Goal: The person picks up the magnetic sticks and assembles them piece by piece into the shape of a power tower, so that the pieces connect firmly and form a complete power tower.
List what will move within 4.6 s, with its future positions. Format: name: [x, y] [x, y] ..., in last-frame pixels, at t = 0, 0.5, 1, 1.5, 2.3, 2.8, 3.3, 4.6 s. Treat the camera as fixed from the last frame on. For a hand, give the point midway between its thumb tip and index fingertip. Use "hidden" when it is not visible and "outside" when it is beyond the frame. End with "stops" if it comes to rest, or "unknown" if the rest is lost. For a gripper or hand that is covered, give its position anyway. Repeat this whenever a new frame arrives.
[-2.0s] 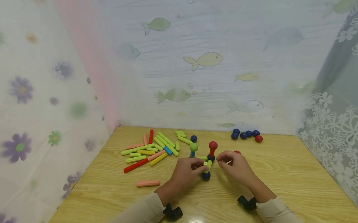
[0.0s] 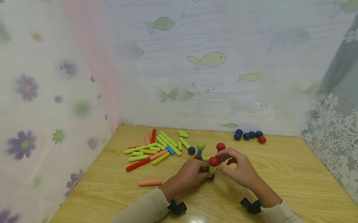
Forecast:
dark blue magnetic ball: [191, 151] [191, 151] [192, 151] [192, 151] [190, 163] stops
long peach stick: [150, 183] [150, 183] [150, 183] [150, 183] [150, 183] [150, 183] [153, 183] [204, 159]
left hand: [211, 173] [195, 157] [191, 151] [193, 152] [190, 162] [155, 163] [152, 180] [203, 160]
right hand: [217, 160] [223, 160] [222, 163] [222, 163] [221, 164] [222, 163] [222, 164] [215, 172]

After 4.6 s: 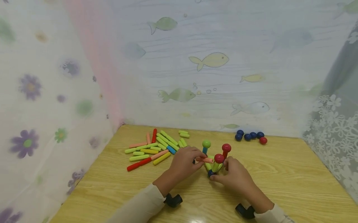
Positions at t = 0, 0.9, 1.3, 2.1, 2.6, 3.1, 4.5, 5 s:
short lime green stick: [215, 167] [219, 167] [220, 166] [224, 163] [225, 163] [225, 163] [221, 149] [220, 150]
red magnetic ball: [219, 159] [221, 159] [222, 159] [226, 156] [226, 156] [227, 156] [225, 143] [223, 142]
long peach stick: [205, 160] [212, 158] [212, 158] [214, 158] [214, 158] [214, 158] [224, 151] [223, 151]
long yellow stick: [162, 159] [162, 159] [162, 159] [162, 159] [162, 159] [167, 156] [208, 159] [214, 162]
left hand: [204, 161] [210, 158] [210, 159] [171, 150] [163, 153] [167, 157] [205, 160] [211, 163]
right hand: [215, 172] [216, 172] [217, 169] [221, 167] [221, 167] [221, 167] [215, 165] [217, 170]

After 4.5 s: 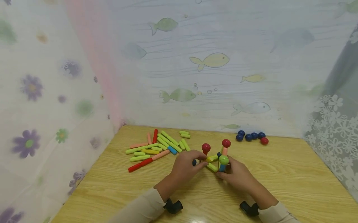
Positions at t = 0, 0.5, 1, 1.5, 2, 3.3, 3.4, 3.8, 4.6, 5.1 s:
magnetic stick and ball tower: [217, 158] [218, 158] [218, 158] [218, 158] [218, 158] [222, 154] stops
short lime green stick: [222, 150] [221, 150] [221, 150] [220, 149] [220, 149] [211, 147] [211, 148] [211, 147] [211, 148] [211, 151]
red magnetic ball: [226, 143] [224, 143] [224, 143] [224, 142] [224, 142] [212, 140] [212, 139] [212, 140] [212, 140] [211, 143]
long yellow stick: [209, 159] [216, 162] [217, 162] [217, 161] [215, 162] [228, 156] [228, 155] [229, 154] [230, 147] [229, 147]
long lime green stick: [186, 144] [186, 144] [186, 144] [186, 144] [186, 144] [186, 144] [186, 144] [186, 144] [188, 140] [209, 157]
left hand: [206, 161] [212, 164] [214, 163] [212, 163] [200, 161] [207, 168] [201, 160] [187, 144] [187, 142] [206, 158]
right hand: [216, 166] [218, 170] [219, 171] [220, 172] [220, 170] [222, 162] [221, 163] [221, 166] [223, 165] [226, 167]

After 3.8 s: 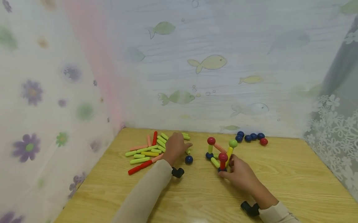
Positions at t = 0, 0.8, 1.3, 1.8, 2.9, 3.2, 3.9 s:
short lime green stick: [210, 149] [211, 149] [210, 152] hidden hidden hidden [208, 159]
red magnetic ball: [211, 141] [211, 141] [211, 144] [209, 150] [205, 152] [204, 151] [208, 152]
long peach stick: [220, 149] [220, 147] [220, 149] [216, 152] stops
long yellow stick: [229, 155] [230, 148] [229, 148] [225, 152] stops
long lime green stick: [187, 149] [187, 142] [208, 158] [217, 166] [216, 163] stops
left hand: [186, 145] [187, 143] [206, 159] [215, 166] [212, 165] [210, 165] [205, 161]

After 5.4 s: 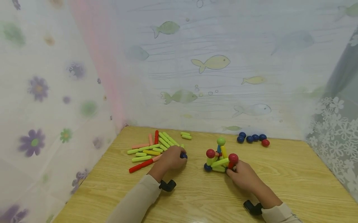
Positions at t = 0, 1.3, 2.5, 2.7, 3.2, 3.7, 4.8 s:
magnetic stick and ball tower: [221, 158] [221, 158] [223, 158] [221, 158] [216, 160] stops
red magnetic ball: [210, 153] [210, 153] [209, 153] [209, 153] [209, 144] [214, 143] [214, 142]
dark blue magnetic ball: [183, 155] hidden [228, 134] stops
long yellow stick: [224, 152] [224, 152] [223, 150] [223, 150] [219, 163] [214, 164] [214, 164]
long lime green stick: [220, 163] [220, 163] [221, 163] [222, 163] [215, 160] [209, 157] [209, 156]
short lime green stick: [182, 146] [206, 141] [222, 156] [221, 155] [209, 152] [208, 149] [209, 148]
left hand: [185, 157] [205, 137] [221, 154] [212, 153] [211, 161] [201, 160] [174, 151]
right hand: [226, 169] [225, 169] [225, 168] [225, 168] [219, 176] [222, 172] [222, 172]

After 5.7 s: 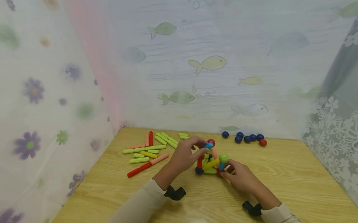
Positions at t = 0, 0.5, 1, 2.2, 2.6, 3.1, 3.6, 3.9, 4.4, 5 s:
red magnetic ball: [211, 142] [211, 143] [211, 143] [228, 153] [228, 158] [229, 159] [226, 162] stops
long peach stick: [215, 153] [214, 152] [214, 151] [223, 164] [219, 169] [218, 168] [214, 170] stops
short lime green stick: [207, 147] [208, 146] [208, 147] [218, 150] [218, 152] stops
short blue stick: [208, 146] [211, 154] [214, 157] [211, 156] [209, 156] stops
short lime green stick: [153, 151] [153, 151] [153, 151] [153, 151] [153, 151] [153, 151] [153, 151] [154, 151] [154, 151] [164, 143]
left hand: [206, 147] [212, 154] [213, 158] [207, 148] [207, 147] [162, 146] [152, 149] [152, 149] [152, 150] [163, 143]

